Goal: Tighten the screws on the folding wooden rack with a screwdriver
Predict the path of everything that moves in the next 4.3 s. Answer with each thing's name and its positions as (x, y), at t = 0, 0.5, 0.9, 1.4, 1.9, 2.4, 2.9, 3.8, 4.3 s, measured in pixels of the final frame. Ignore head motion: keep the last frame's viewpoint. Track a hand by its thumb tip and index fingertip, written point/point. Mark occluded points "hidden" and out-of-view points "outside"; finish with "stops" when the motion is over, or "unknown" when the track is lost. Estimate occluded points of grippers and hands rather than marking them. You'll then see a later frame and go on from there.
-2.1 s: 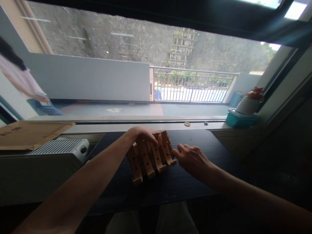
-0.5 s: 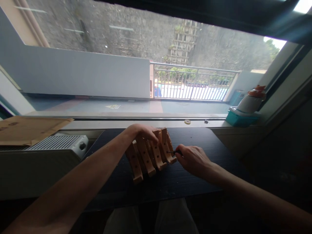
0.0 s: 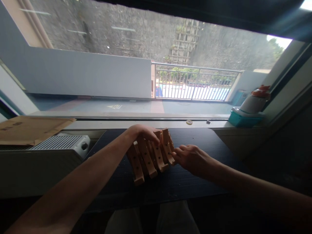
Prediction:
black-handled screwdriver: (174, 153) (177, 152) (174, 153) (174, 153) (177, 153) (175, 153) (178, 155) stops
right hand: (181, 156)/(178, 160) (183, 153)/(181, 153) (181, 155)/(180, 160) (179, 155)/(175, 153) (179, 153)/(181, 155) (184, 155)/(180, 159) (181, 156)/(179, 155) (185, 160)/(181, 159) (184, 157)/(184, 163)

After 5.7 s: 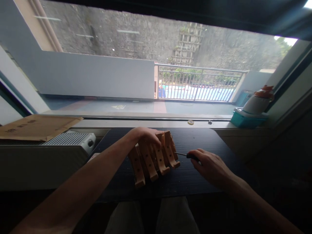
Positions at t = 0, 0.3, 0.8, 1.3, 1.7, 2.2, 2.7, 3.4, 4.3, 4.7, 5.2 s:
black-handled screwdriver: (188, 155) (181, 159) (177, 158) (180, 156) (176, 157) (176, 157) (181, 160) (180, 173) (179, 168) stops
left hand: (161, 150)/(169, 140) (161, 151)/(170, 140) (162, 150)/(168, 141) (162, 150)/(169, 142) (160, 150)/(167, 143) (161, 150)/(168, 143) (162, 151)/(172, 135) (151, 150)/(150, 129) (150, 164)/(138, 153) (151, 164)/(140, 154) (151, 164)/(138, 150)
right hand: (191, 159)/(186, 155) (186, 162)/(181, 163) (183, 162)/(177, 162) (181, 155)/(178, 157) (185, 160)/(179, 162) (185, 159)/(178, 159) (184, 161)/(182, 162) (185, 180)/(180, 170) (181, 170)/(177, 168) (185, 172)/(178, 164) (180, 168)/(177, 165)

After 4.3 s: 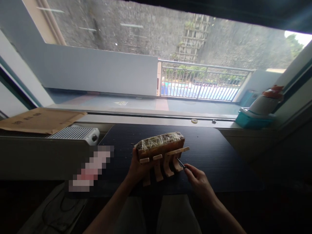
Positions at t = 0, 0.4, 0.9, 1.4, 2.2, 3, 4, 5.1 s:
black-handled screwdriver: (183, 166) (183, 164) (183, 165) (183, 165) (182, 162) (182, 163) (182, 160) (184, 156)
right hand: (186, 169)/(181, 166) (190, 171)/(182, 162) (185, 166)/(181, 163) (183, 167)/(179, 162) (182, 165)/(179, 162) (188, 169)/(182, 164) (187, 165)/(180, 159) (186, 158)/(184, 156)

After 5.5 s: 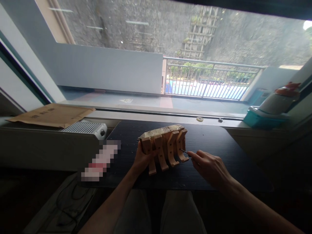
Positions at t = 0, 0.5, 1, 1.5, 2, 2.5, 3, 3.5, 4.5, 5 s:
black-handled screwdriver: (188, 153) (190, 154) (187, 151) (190, 151) (191, 153) (186, 152) (191, 151) (189, 152) (186, 143) (185, 142)
right hand: (196, 158)/(188, 152) (190, 153)/(188, 152) (194, 156)/(187, 155) (191, 155)/(187, 146) (191, 154)/(188, 152) (196, 155)/(189, 158) (191, 154)/(189, 149) (190, 153)/(186, 152) (192, 148)/(187, 146) (197, 147)/(187, 147)

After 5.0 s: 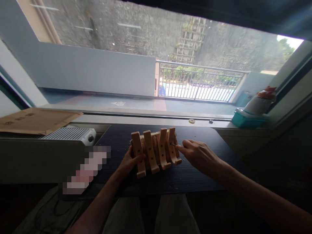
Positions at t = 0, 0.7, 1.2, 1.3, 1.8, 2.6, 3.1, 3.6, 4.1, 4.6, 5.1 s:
black-handled screwdriver: (177, 145) (182, 145) (176, 146) (177, 146) (178, 145) (176, 145) (179, 145) (176, 143) (184, 144) (172, 127) (171, 128)
right hand: (188, 150)/(179, 150) (181, 146)/(178, 148) (184, 150)/(180, 155) (182, 149)/(179, 152) (187, 149)/(180, 152) (184, 147)/(180, 151) (180, 145)/(179, 146) (183, 146)/(180, 150) (186, 146)/(186, 149) (170, 133)/(167, 131) (168, 132)/(168, 133)

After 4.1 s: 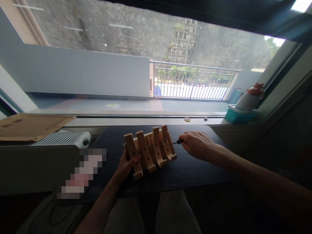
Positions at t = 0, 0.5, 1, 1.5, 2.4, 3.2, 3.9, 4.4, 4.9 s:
folding wooden hook rack: (149, 150) (149, 153) (149, 152) (151, 156) hidden (156, 158) (158, 160) stops
black-handled screwdriver: (179, 142) (166, 126) (165, 127) (186, 143) (182, 160) (177, 157) (178, 159) (176, 159) (174, 157)
right hand: (181, 143)/(181, 146) (164, 131)/(162, 130) (163, 131)/(162, 131) (188, 148)/(184, 146) (187, 167)/(180, 158) (183, 165)/(177, 156) (178, 163)/(177, 158) (177, 165)/(174, 159) (180, 163)/(173, 159)

